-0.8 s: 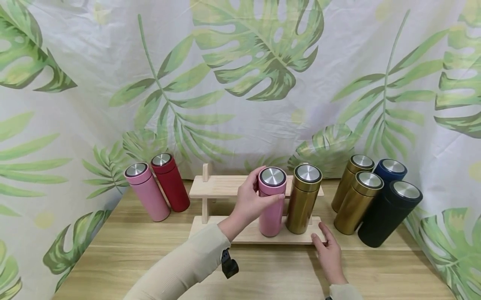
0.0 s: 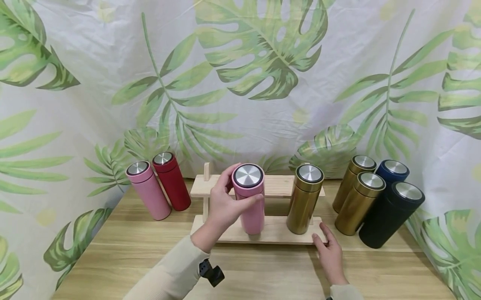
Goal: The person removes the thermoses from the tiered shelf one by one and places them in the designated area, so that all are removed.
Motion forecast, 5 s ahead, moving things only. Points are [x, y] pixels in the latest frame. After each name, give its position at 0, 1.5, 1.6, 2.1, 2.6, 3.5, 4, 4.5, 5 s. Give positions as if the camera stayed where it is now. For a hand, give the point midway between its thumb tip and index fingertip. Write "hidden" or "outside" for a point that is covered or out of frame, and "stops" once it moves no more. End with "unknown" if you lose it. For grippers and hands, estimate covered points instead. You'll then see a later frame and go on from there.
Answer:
pink thermos: [251, 200] [170, 204] [166, 204] [165, 208] [168, 209] [171, 207] stops
left hand: [243, 180] [155, 180] [153, 181] [150, 186] [153, 191] [157, 187] [156, 184] [152, 176] [184, 174]

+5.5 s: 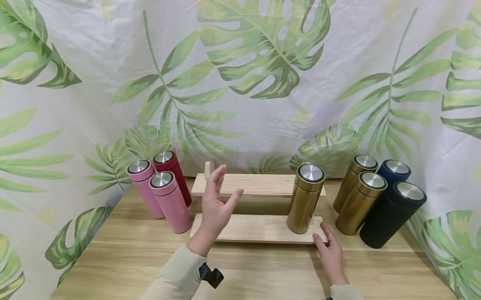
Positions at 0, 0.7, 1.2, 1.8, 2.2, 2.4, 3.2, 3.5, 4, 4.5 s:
gold thermos: [305, 198] [305, 198] [305, 198] [304, 199] [301, 201] [294, 201] [255, 194] [239, 196] [214, 205] [185, 213]
left hand: [225, 179] [275, 187] [293, 180] [302, 178] [295, 182] [288, 182] [244, 172] [224, 173] [198, 181] [167, 191]

